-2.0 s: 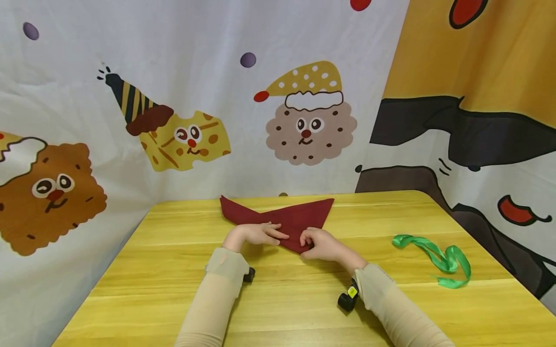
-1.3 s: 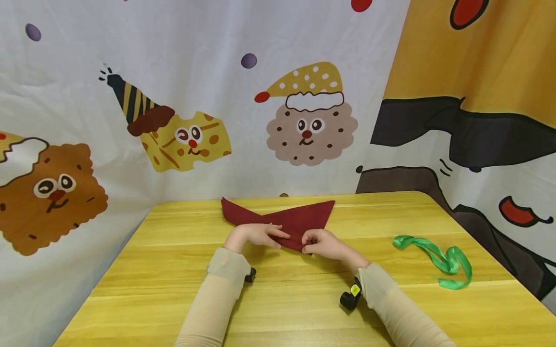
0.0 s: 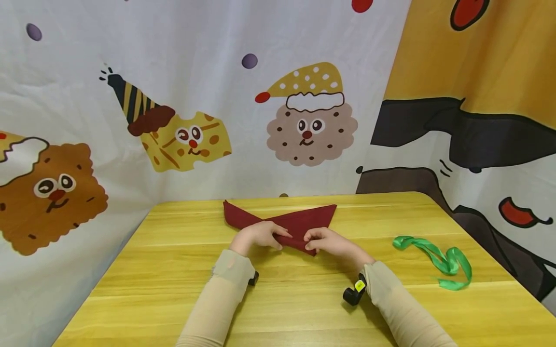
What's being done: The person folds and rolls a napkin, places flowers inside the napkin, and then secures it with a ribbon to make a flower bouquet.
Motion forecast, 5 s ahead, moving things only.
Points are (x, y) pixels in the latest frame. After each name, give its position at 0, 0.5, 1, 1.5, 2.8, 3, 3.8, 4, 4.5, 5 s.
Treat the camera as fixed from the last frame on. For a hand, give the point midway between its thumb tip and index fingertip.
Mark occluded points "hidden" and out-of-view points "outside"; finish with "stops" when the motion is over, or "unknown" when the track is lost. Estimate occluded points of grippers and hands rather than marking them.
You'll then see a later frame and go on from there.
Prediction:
left hand: (289, 244) (288, 243) (287, 243) (287, 236) (300, 230) (301, 235) unknown
right hand: (307, 248) (304, 252) (305, 250) (306, 244) (314, 233) (314, 232) (319, 232) (321, 236) (320, 236) (314, 240)

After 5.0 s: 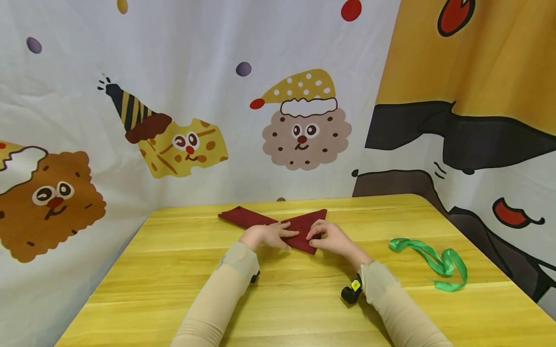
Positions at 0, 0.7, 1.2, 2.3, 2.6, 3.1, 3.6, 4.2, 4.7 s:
right hand: (310, 243) (310, 253) (312, 251) (315, 237) (317, 232) (320, 228) (322, 227) (324, 232) (323, 235)

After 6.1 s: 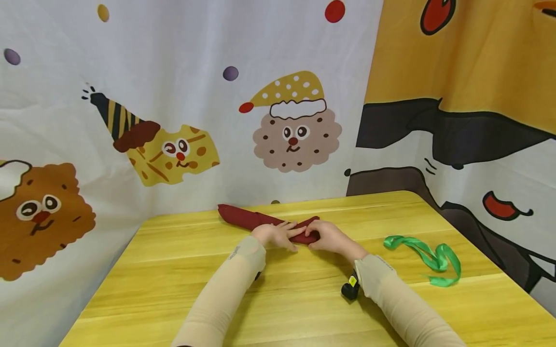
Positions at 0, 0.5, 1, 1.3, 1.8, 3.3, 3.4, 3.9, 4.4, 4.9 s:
dark red cloth napkin: (268, 223) (266, 229) (259, 242) (259, 243) (259, 246) (265, 239) (266, 239) (269, 242) (274, 249) (279, 253)
left hand: (304, 240) (301, 249) (296, 262) (296, 264) (291, 262) (300, 253) (300, 255) (300, 264) (295, 274) (292, 284)
right hand: (309, 244) (308, 249) (306, 260) (305, 263) (305, 263) (310, 243) (310, 245) (311, 256) (310, 273) (304, 288)

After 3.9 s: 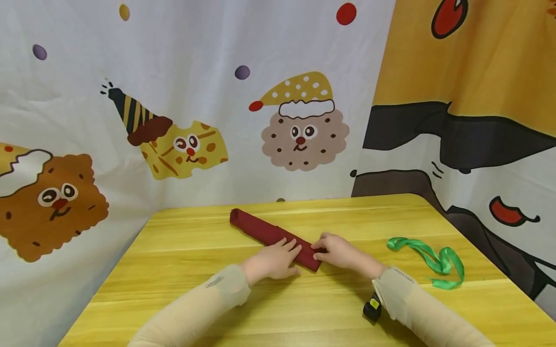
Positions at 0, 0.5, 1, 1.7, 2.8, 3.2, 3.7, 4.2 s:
dark red cloth napkin: (274, 238) (278, 245) (282, 249) (284, 255) (286, 254) (287, 255) stops
left hand: (304, 261) (298, 270) (295, 279) (291, 290) (291, 290) (292, 290) (317, 257) (363, 207)
right hand: (314, 254) (313, 270) (307, 283) (303, 295) (302, 300) (301, 303) (339, 262) (393, 230)

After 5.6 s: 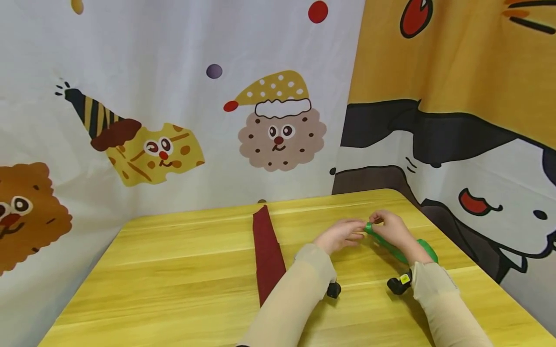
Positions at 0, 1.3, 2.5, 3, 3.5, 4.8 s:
green satin ribbon: (393, 249) (348, 223) (306, 210) (286, 215) (275, 217) (265, 222)
left hand: (368, 223) (349, 222) (274, 211) (240, 221) (213, 223) (190, 232)
right hand: (373, 225) (348, 219) (313, 210) (309, 211) (315, 213) (343, 209)

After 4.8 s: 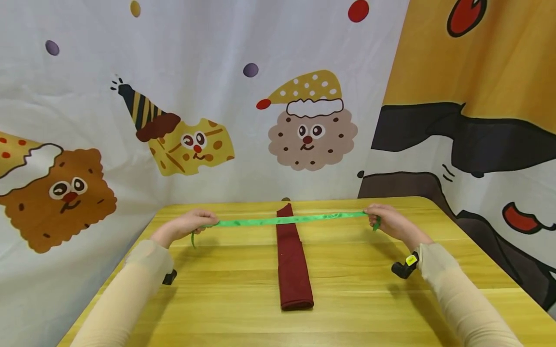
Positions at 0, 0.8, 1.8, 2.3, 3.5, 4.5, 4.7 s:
green satin ribbon: (291, 220) (290, 213) (289, 194) (289, 192) (289, 204) stops
left hand: (218, 224) (214, 216) (218, 194) (220, 192) (228, 205) stops
right hand: (371, 213) (384, 205) (366, 189) (360, 192) (350, 201) stops

